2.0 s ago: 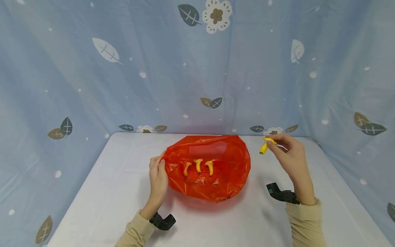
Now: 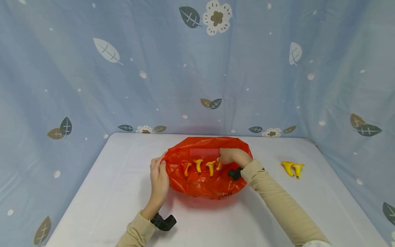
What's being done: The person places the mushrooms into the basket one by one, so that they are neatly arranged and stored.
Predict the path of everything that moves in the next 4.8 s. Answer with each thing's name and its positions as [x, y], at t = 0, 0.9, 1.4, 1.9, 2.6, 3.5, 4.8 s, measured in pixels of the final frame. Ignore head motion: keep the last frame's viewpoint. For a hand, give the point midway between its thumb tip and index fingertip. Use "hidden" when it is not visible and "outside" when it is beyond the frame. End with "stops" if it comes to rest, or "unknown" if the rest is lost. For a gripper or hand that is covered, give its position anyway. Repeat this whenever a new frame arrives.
right hand: [218, 161] [220, 168] [220, 168] [229, 166] [232, 164] [244, 165] [297, 153]

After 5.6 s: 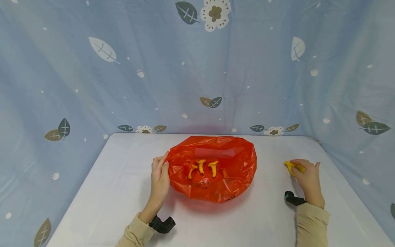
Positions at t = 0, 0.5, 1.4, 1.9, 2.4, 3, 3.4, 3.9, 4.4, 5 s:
yellow mushroom: [289, 167] [290, 167] [290, 160] [281, 155] [266, 151] [238, 156] [216, 167] [204, 177] [198, 181] [197, 181]
right hand: [293, 166] [294, 166] [293, 158] [284, 151] [269, 147] [239, 151] [215, 162] [201, 175] [195, 181] [194, 181]

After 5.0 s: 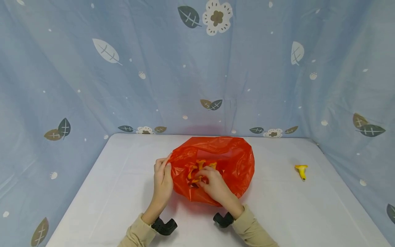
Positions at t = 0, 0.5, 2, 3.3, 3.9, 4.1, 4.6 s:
yellow mushroom: [301, 171] [301, 171] hidden [302, 177] [300, 175] [299, 171] [293, 163]
right hand: [194, 182] [206, 172] [299, 161] [305, 177] [305, 173] [305, 169] [298, 159]

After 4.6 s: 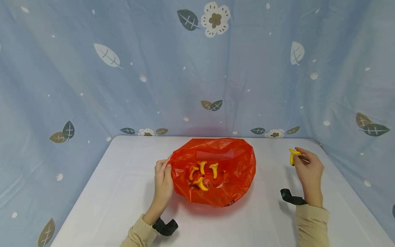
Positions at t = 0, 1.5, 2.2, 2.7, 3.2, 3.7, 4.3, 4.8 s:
yellow mushroom: [293, 155] [221, 164] [213, 179] [211, 181] [213, 181] stops
right hand: [298, 152] [220, 162] [210, 180] [209, 184] [212, 184] [213, 185] [217, 179] unknown

